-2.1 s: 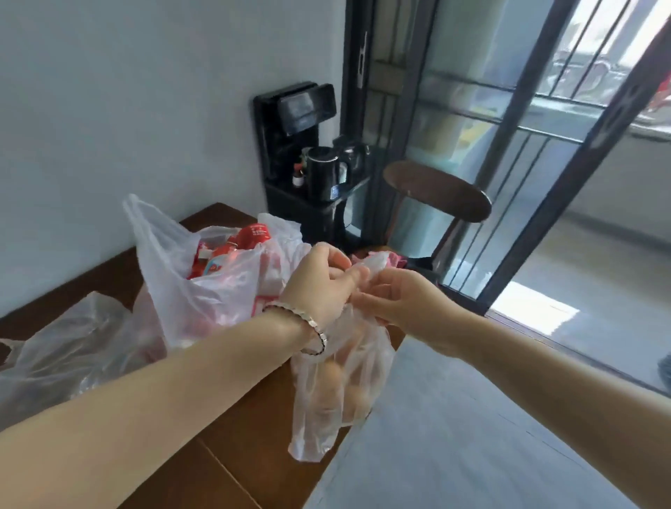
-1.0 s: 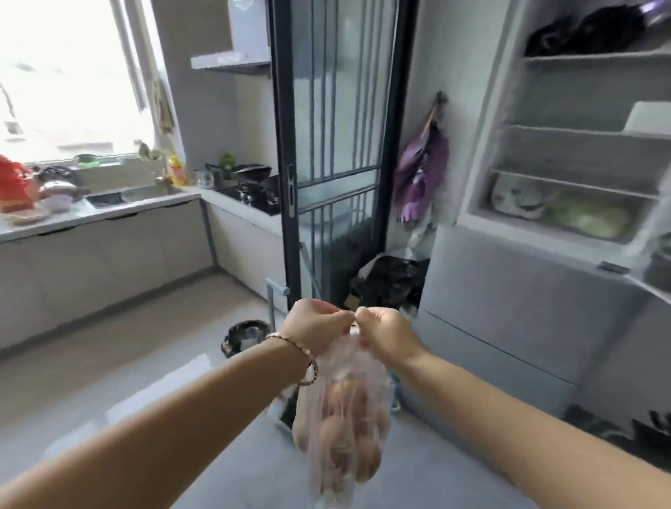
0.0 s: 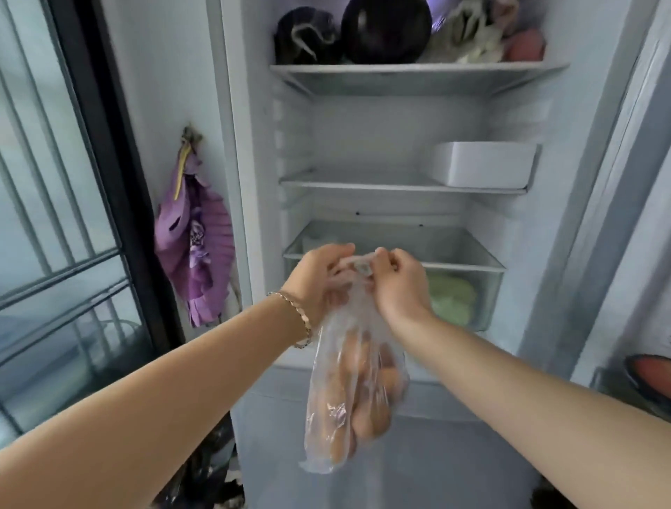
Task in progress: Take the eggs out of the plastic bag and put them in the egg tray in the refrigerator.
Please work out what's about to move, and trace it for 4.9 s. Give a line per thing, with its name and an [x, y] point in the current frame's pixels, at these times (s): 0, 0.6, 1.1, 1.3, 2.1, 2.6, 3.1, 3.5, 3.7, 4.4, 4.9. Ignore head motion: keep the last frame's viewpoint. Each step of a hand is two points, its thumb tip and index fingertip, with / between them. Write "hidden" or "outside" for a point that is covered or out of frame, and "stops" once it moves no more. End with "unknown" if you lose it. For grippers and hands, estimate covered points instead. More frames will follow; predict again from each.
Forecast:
clear plastic bag of eggs: [354, 373] [349, 290] [352, 288] [351, 285] [345, 282] [344, 285] [344, 300] [341, 296] [341, 291] [355, 285] [355, 285]
left hand: [352, 251]/[358, 262] [352, 206]/[370, 224] [353, 206]/[352, 216] [363, 214]/[356, 222] [358, 227]/[360, 233] [356, 227]/[341, 233] [363, 266]/[373, 226] [339, 245]/[339, 233] [332, 226]/[328, 222] [311, 197]/[316, 206] [320, 197]/[320, 201]
right hand: [381, 244]/[378, 272] [383, 234]/[371, 241] [353, 257]/[356, 255] [354, 250]/[352, 250] [355, 244]/[359, 264] [358, 253]/[363, 266] [372, 242]/[380, 250] [385, 235]/[380, 227] [380, 236]/[373, 236] [426, 212]/[420, 217] [372, 243]/[379, 237]

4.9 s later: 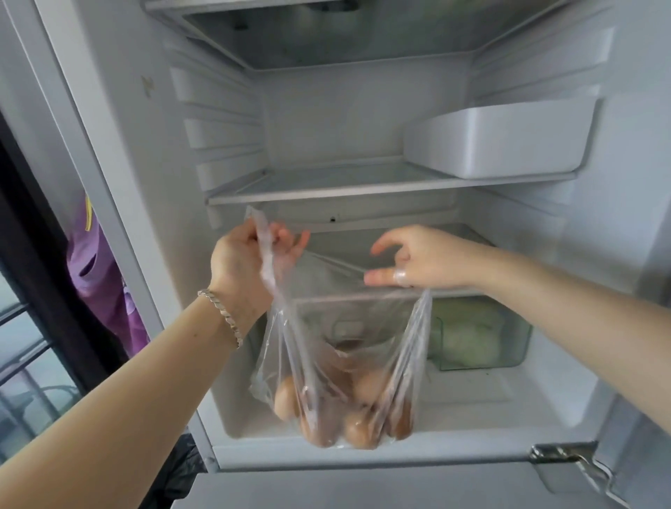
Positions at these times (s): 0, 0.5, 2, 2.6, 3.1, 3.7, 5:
clear plastic bag of eggs: [342, 355] [335, 356] [327, 382] [335, 393] [352, 418] [366, 423] [376, 326]
brown egg: hidden hidden hidden hidden [381, 361] [371, 350] [550, 31]
brown egg: hidden hidden hidden hidden hidden [393, 399] [577, 86]
left hand: [266, 216]/[265, 227] [293, 191]/[288, 207] [373, 265]/[367, 274] [384, 270]/[379, 279] [405, 293]/[403, 303] [398, 287]/[395, 301] [406, 260]/[400, 269]
right hand: [360, 283]/[368, 267] [365, 254]/[379, 271] [361, 335]/[338, 347] [367, 399]/[358, 353] [403, 421]/[374, 357] [363, 360]/[357, 340] [531, 27]/[540, 45]

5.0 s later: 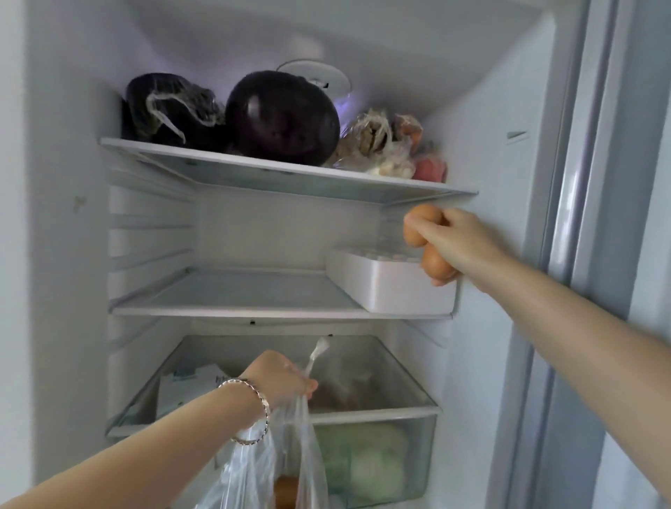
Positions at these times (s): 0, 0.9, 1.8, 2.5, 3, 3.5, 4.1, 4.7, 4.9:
clear plastic bag of eggs: [278, 462] [275, 452] [272, 439] [259, 459] outside outside outside outside outside
brown egg: [421, 225] [422, 258] hidden hidden hidden hidden hidden hidden hidden
brown egg: [440, 262] [438, 245] [415, 257] hidden hidden hidden hidden hidden hidden
brown egg: hidden hidden hidden hidden hidden hidden hidden [333, 409] [361, 384]
brown egg: hidden hidden hidden hidden hidden hidden hidden [304, 435] [321, 389]
left hand: [316, 384]/[308, 395] [318, 381]/[309, 392] [311, 378]/[303, 390] [300, 377]/[290, 390] [303, 377]/[297, 386] [310, 386]/[303, 398] [300, 389]/[292, 402] [298, 384]/[285, 403] [297, 385]/[281, 392]
right hand: [410, 219]/[416, 231] [407, 266]/[421, 268] [395, 248]/[399, 247] [397, 251]/[396, 263] [280, 457]/[246, 488] outside outside [307, 396]/[302, 408] [346, 373]/[326, 362]

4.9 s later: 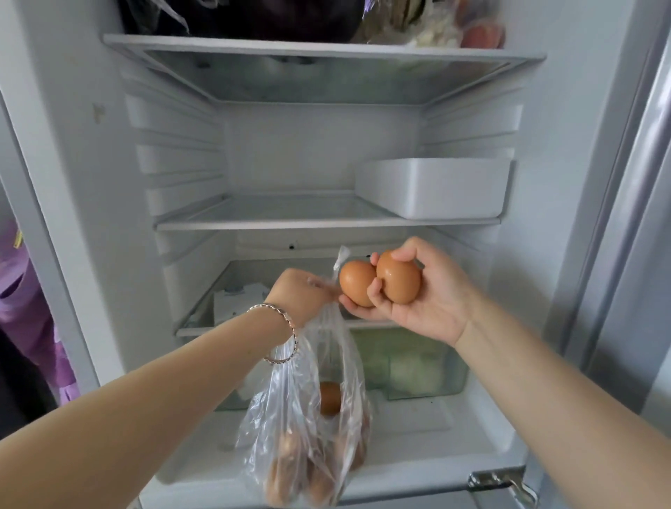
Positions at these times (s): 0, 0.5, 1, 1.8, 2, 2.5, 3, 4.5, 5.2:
clear plastic bag of eggs: [309, 409] [320, 366] [331, 338] [325, 351] [327, 348] [324, 340] [322, 342] [308, 423] [316, 428]
brown egg: [399, 277] [420, 112] [430, 130] hidden hidden hidden hidden hidden hidden
brown egg: [359, 283] [444, 132] [459, 135] [434, 134] [444, 127] [416, 150] [410, 156] hidden hidden
left hand: [338, 291]/[322, 295] [358, 285]/[347, 295] [360, 286]/[345, 291] [356, 285]/[339, 292] [357, 286]/[341, 293] [350, 288]/[334, 297] [347, 287]/[322, 291] [356, 303]/[337, 319] [362, 302]/[352, 319]
right hand: [383, 264]/[363, 260] [408, 128]/[404, 113] [433, 154]/[419, 157] [427, 154]/[418, 161] [415, 127]/[423, 126] [405, 158]/[398, 150] [416, 162]/[399, 169] [340, 418]/[323, 363] [330, 394]/[322, 383]

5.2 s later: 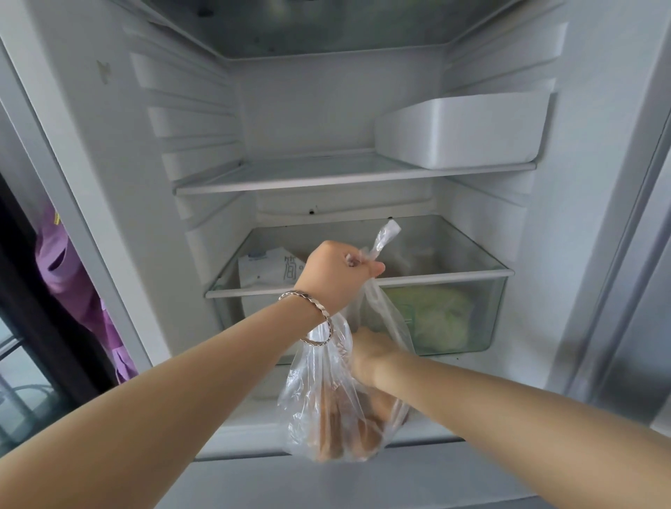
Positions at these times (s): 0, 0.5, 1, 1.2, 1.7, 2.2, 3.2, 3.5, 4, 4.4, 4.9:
clear plastic bag of eggs: [341, 383] [340, 387] [339, 374] [344, 341] [345, 300] [345, 285] [346, 278] [349, 279] [351, 273] [349, 278] [345, 285]
brown egg: hidden [350, 305] [383, 243] [410, 124] [443, 70] [419, 100] hidden hidden hidden hidden hidden
brown egg: hidden [387, 338] [420, 284] [450, 171] [483, 87] [454, 90] [438, 96] [442, 76] [447, 91] [461, 108] hidden
left hand: [382, 263]/[372, 280] [368, 251]/[349, 266] [349, 243]/[341, 251] [381, 244]/[360, 249] [373, 230]/[357, 233] [379, 230]/[361, 232] [380, 227]/[365, 232] [379, 231]/[360, 232] [379, 229]/[360, 231] [376, 229]/[359, 229] [373, 228]/[354, 231]
right hand: [353, 354]/[346, 344] [341, 309]/[332, 296] [361, 236]/[363, 241] [383, 119]/[395, 109] [426, 96]/[441, 70] [411, 108]/[422, 109] [412, 111]/[413, 119] [410, 70]/[422, 71] [430, 98]/[445, 92] [443, 105]/[455, 106] [454, 107]/[458, 116]

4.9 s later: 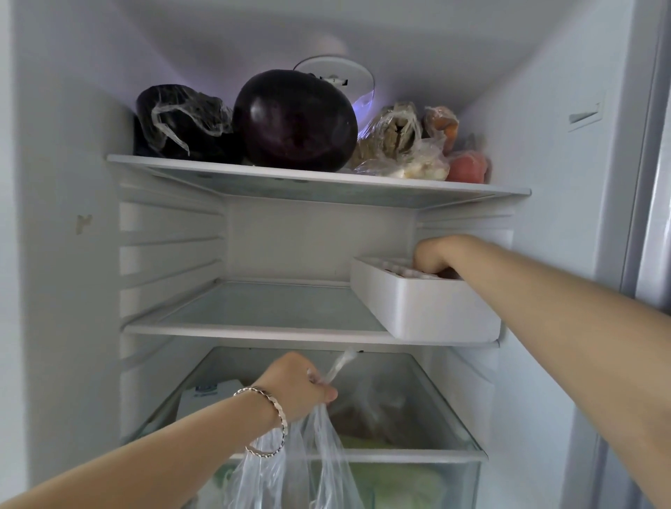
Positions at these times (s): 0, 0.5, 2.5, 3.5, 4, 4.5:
clear plastic bag of eggs: [291, 467] outside outside outside [290, 466] [300, 425]
brown egg: hidden hidden hidden [356, 291] [402, 244] [384, 262]
brown egg: hidden hidden hidden [395, 327] [429, 246] [403, 258]
left hand: [335, 388]/[311, 397] [319, 371]/[297, 393] [326, 451]/[314, 468] [336, 404]/[314, 413] [355, 351]/[334, 360] [360, 338]/[341, 344]
right hand: [423, 271]/[427, 278] [326, 339]/[334, 355] outside [349, 273]/[348, 281] [386, 238]/[399, 240] [375, 261]/[377, 259]

